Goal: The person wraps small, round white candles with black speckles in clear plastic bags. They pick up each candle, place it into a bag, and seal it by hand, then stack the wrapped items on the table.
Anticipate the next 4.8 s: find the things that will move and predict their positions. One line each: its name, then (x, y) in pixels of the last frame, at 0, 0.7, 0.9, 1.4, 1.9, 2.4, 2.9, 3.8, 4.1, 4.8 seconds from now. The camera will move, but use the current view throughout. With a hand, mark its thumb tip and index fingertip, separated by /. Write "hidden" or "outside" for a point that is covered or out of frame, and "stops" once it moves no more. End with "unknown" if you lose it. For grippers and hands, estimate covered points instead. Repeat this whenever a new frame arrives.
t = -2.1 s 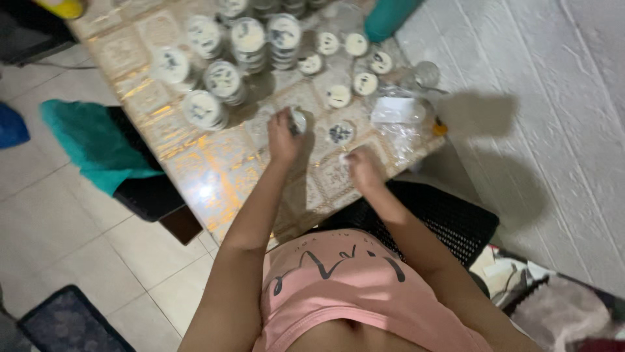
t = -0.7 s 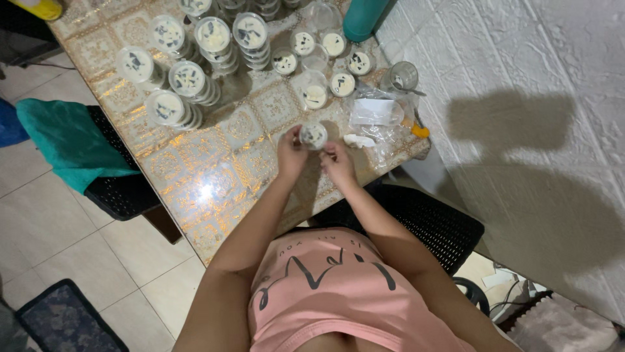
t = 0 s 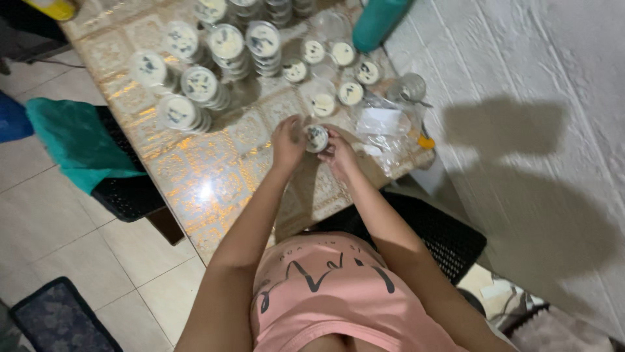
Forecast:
white speckled candle in clear cup: (315, 138) (250, 103) (248, 103) (248, 103) (248, 103) (248, 103) (248, 103) (248, 103) (248, 103) hidden
white speckled candle in clear cup: (323, 104) (323, 104) (323, 104) (307, 124) (287, 162) (283, 165) (284, 164) (289, 158) (273, 130) (241, 106)
clear round plastic lid: hidden hidden hidden hidden (302, 149) (278, 167) (282, 164) (289, 157) (271, 130) (241, 105)
left hand: (306, 135)/(299, 118) (262, 120)/(249, 117) (301, 132)/(288, 119) (317, 136)/(299, 115) (291, 179)/(281, 149) (276, 164)/(281, 157) (279, 162)/(283, 156) (285, 161)/(282, 153) (264, 135)/(262, 125) (267, 133)/(256, 125)
right hand: (328, 139)/(321, 129) (296, 123)/(298, 112) (335, 116)/(341, 106) (322, 131)/(319, 125) (315, 138)/(304, 134) (284, 167)/(281, 146) (287, 170)/(284, 148) (289, 170)/(278, 153) (286, 127)/(284, 116) (284, 99)/(281, 93)

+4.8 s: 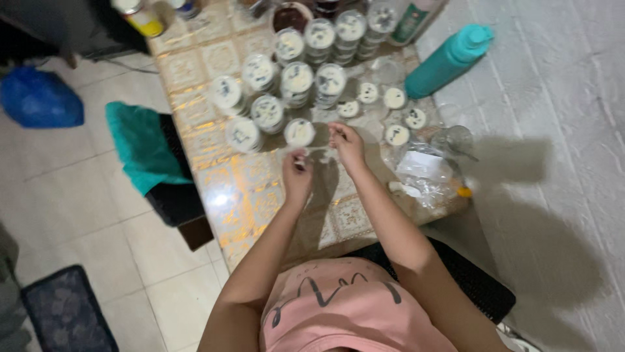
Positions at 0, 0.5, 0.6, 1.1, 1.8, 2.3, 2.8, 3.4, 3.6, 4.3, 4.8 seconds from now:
white speckled candle in clear cup: (348, 107) (350, 111) (350, 111) (335, 139) (313, 193) (299, 204) (302, 205) (304, 202) (303, 201) (311, 195) (299, 131)
clear round plastic lid: hidden hidden hidden hidden (335, 202) (299, 207) (301, 205) (303, 202) (302, 201) (311, 194) (299, 130)
left hand: (312, 161)/(303, 152) (361, 126)/(337, 105) (361, 124)/(337, 108) (346, 146)/(323, 140) (322, 203)/(302, 189) (311, 205)/(295, 197) (297, 205)/(296, 193) (298, 193)/(301, 191) (299, 194)/(301, 192) (303, 191)/(305, 185) (292, 135)/(290, 124)
right hand: (333, 131)/(330, 126) (369, 158)/(367, 153) (370, 161)/(367, 156) (357, 176)/(355, 166) (339, 194)/(339, 174) (306, 204)/(298, 189) (304, 198)/(304, 182) (302, 208)/(300, 185) (301, 209)/(300, 185) (320, 190)/(318, 182) (316, 127)/(312, 121)

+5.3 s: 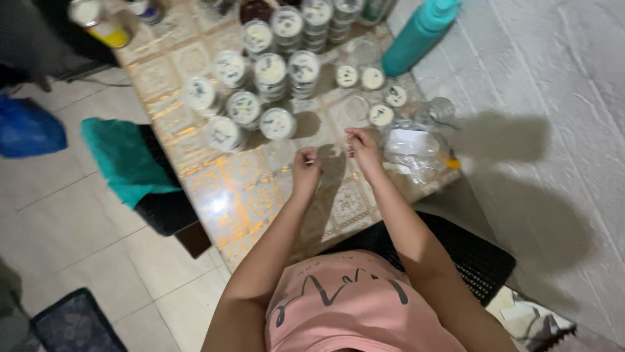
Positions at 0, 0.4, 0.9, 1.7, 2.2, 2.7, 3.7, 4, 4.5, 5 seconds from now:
white speckled candle in clear cup: (381, 115) (381, 115) (381, 115) (302, 183) (308, 182) (296, 188) (306, 171) (300, 152) stops
clear round plastic lid: (356, 108) (359, 116) (319, 144) (301, 185) (308, 180) (296, 186) (306, 169) (300, 151) stops
left hand: (319, 158)/(314, 150) (363, 124)/(364, 126) (323, 150)/(318, 145) (311, 198)/(297, 178) (311, 196)/(300, 175) (288, 192)/(286, 180) (300, 168)/(297, 163) (292, 157)/(288, 151) (300, 167)/(294, 156) (304, 167)/(301, 157)
right hand: (350, 136)/(346, 131) (390, 157)/(386, 151) (365, 160)/(365, 151) (319, 172)/(311, 180) (316, 180)/(316, 166) (300, 196)/(297, 173) (307, 177)/(307, 152) (339, 136)/(348, 116) (327, 89)/(357, 74) (330, 89)/(349, 75)

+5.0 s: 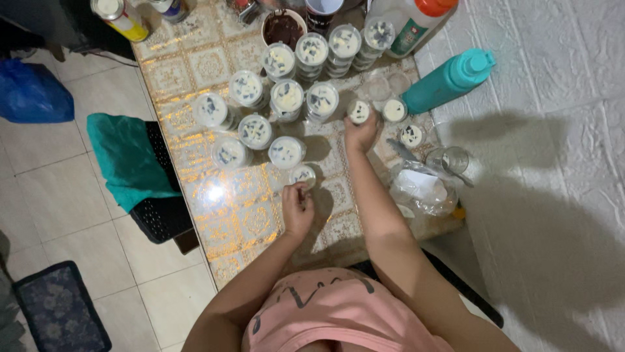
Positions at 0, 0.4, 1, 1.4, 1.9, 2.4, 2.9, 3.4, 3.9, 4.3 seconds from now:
white speckled candle in clear cup: (359, 111) (336, 189) (313, 224) (309, 220) (305, 226) (306, 229) (307, 224) (295, 181) stops
clear round plastic lid: hidden (352, 160) (333, 197) (316, 217) (306, 224) (306, 226) (301, 202) (296, 178) stops
left hand: (308, 196)/(306, 186) (317, 218)/(314, 202) (305, 230)/(306, 212) (298, 222)/(306, 207) (300, 213)/(311, 208) (303, 215)/(307, 209) (307, 214)/(306, 208) (286, 178)/(283, 169) (285, 181)/(284, 181) (285, 182)/(281, 171)
right hand: (345, 117)/(367, 106) (323, 194)/(347, 178) (346, 188)/(338, 185) (326, 217)/(317, 197) (306, 228)/(306, 206) (308, 231)/(305, 211) (311, 229)/(303, 212) (307, 177)/(310, 162) (309, 170)/(314, 160) (307, 169)/(301, 163)

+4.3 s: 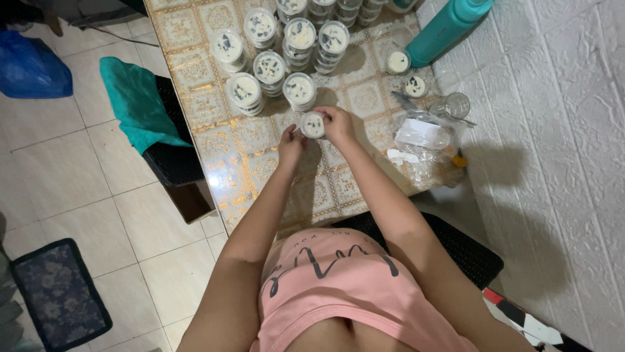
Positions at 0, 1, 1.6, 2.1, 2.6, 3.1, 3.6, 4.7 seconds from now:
white speckled candle in clear cup: (397, 63) (406, 61) (371, 110) (359, 172) (345, 171) (341, 177) (337, 178) (332, 177)
clear round plastic lid: hidden hidden hidden (345, 155) (344, 170) (341, 176) (337, 177) (333, 176)
left hand: (299, 134)/(295, 125) (357, 137)/(359, 131) (342, 158)/(346, 149) (330, 162)/(332, 151) (333, 195)/(342, 170) (331, 191)/(338, 169) (325, 181)/(332, 171) (328, 170)/(329, 170)
right hand: (323, 116)/(317, 110) (385, 73)/(419, 58) (363, 125)/(382, 96) (356, 185)/(359, 157) (356, 164)/(350, 157) (346, 173)/(348, 155) (334, 182)/(338, 154) (332, 179)/(334, 158)

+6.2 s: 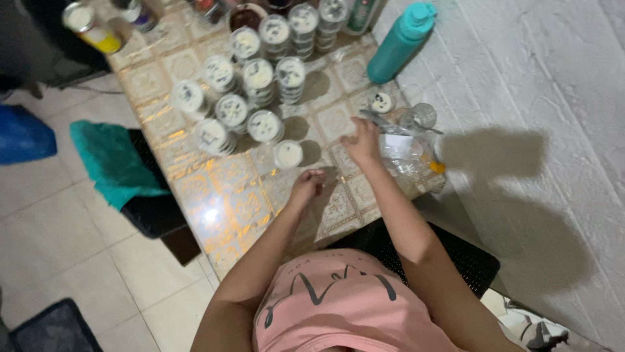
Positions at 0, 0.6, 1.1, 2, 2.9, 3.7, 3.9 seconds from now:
white speckled candle in clear cup: (380, 102) (380, 105) (341, 156) (318, 203) (309, 207) stops
left hand: (319, 178)/(321, 175) (330, 173)/(331, 171) (322, 184)/(324, 182) (307, 213)/(304, 193) (298, 202)/(296, 195) (302, 199)/(301, 192) (302, 200)/(302, 193)
right hand: (341, 139)/(354, 117) (369, 107)/(394, 90) (337, 167)/(339, 139) (321, 210)/(320, 185) (307, 211)/(310, 184) (307, 212)/(313, 184) (309, 213)/(317, 185)

